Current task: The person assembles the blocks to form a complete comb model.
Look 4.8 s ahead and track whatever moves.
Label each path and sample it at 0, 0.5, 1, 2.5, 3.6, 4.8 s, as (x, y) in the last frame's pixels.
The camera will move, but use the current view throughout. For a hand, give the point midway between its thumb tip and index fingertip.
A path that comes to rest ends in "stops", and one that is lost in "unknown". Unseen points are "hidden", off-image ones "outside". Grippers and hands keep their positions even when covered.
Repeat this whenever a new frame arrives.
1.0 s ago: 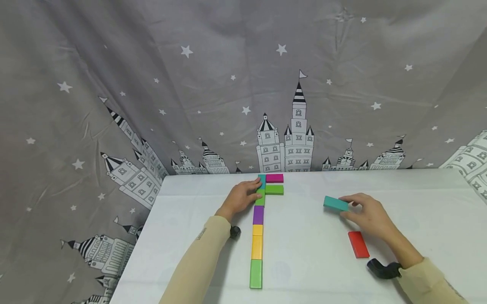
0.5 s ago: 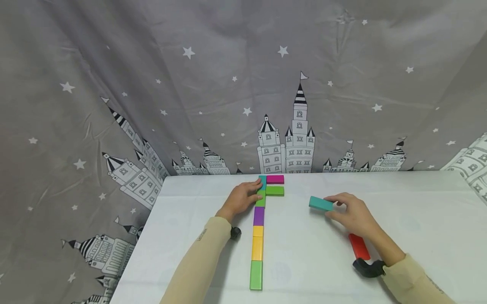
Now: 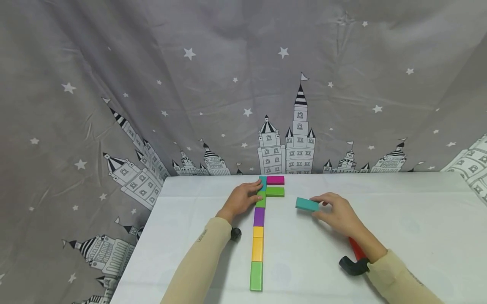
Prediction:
teal rectangular block: (307, 204) (294, 204) (283, 206) (275, 208) stops
right hand: (303, 205) (289, 205) (279, 206) (270, 208) (284, 199) (339, 232)

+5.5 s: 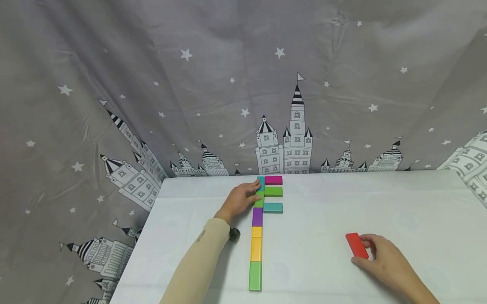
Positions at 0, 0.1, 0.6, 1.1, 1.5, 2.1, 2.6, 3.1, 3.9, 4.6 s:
red rectangular block: (357, 246) (354, 245) (353, 246) (344, 241) (333, 234) (312, 227) (298, 224) (288, 222) (277, 222) (273, 222)
right hand: (346, 247) (346, 248) (347, 249) (338, 243) (327, 236) (306, 228) (293, 224) (282, 222) (271, 221) (268, 222)

